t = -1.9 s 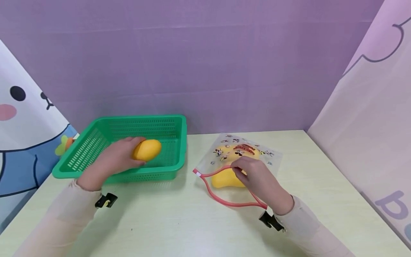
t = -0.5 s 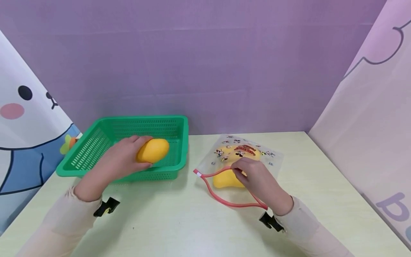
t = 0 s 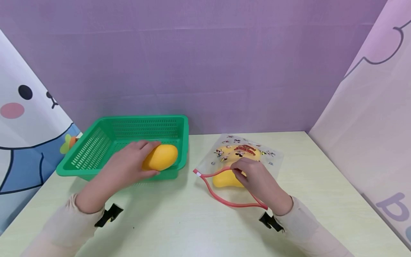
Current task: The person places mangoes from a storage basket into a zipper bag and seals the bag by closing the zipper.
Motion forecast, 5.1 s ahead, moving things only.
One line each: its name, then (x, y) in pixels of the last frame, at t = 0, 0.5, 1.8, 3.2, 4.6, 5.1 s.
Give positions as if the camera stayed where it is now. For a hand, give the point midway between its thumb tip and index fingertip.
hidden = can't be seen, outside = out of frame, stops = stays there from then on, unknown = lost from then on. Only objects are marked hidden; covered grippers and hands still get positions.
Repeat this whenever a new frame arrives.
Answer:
yellow mango: (161, 157) (171, 168) (191, 186) (213, 198) (229, 197) (232, 193)
left hand: (157, 160) (167, 169) (190, 188) (210, 199) (226, 198) (228, 195)

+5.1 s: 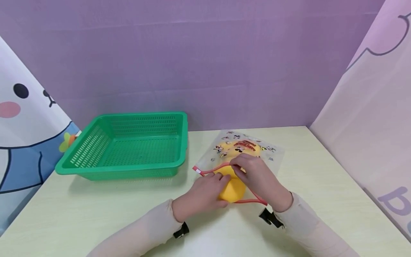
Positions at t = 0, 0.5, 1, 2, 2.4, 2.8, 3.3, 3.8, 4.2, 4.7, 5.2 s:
yellow mango: (232, 190) (233, 188) (235, 186) (237, 182) (239, 180) (239, 179) (239, 179) (239, 179) (233, 175) stops
left hand: (228, 192) (230, 190) (232, 186) (236, 182) (238, 180) (240, 178) (240, 178) (238, 186) (237, 192) (228, 197) (216, 193)

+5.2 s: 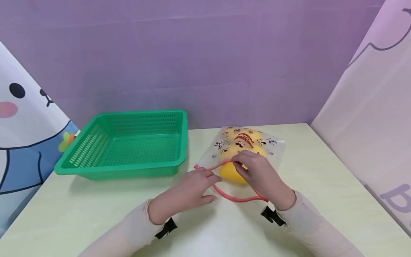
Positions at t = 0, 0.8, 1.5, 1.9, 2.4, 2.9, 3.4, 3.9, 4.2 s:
left hand: (218, 191) (202, 174) (203, 171) (204, 170) (204, 171) (204, 171) (204, 171) (204, 170) (203, 167)
right hand: (231, 166) (231, 165) (231, 165) (231, 165) (238, 162) (244, 179) (255, 196) (257, 198) (267, 190)

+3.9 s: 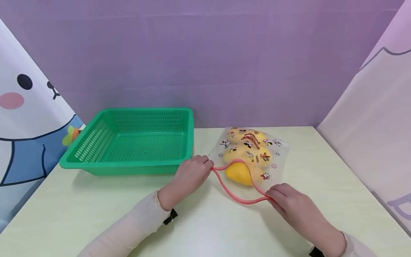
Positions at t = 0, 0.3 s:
right hand: (265, 199) (276, 193)

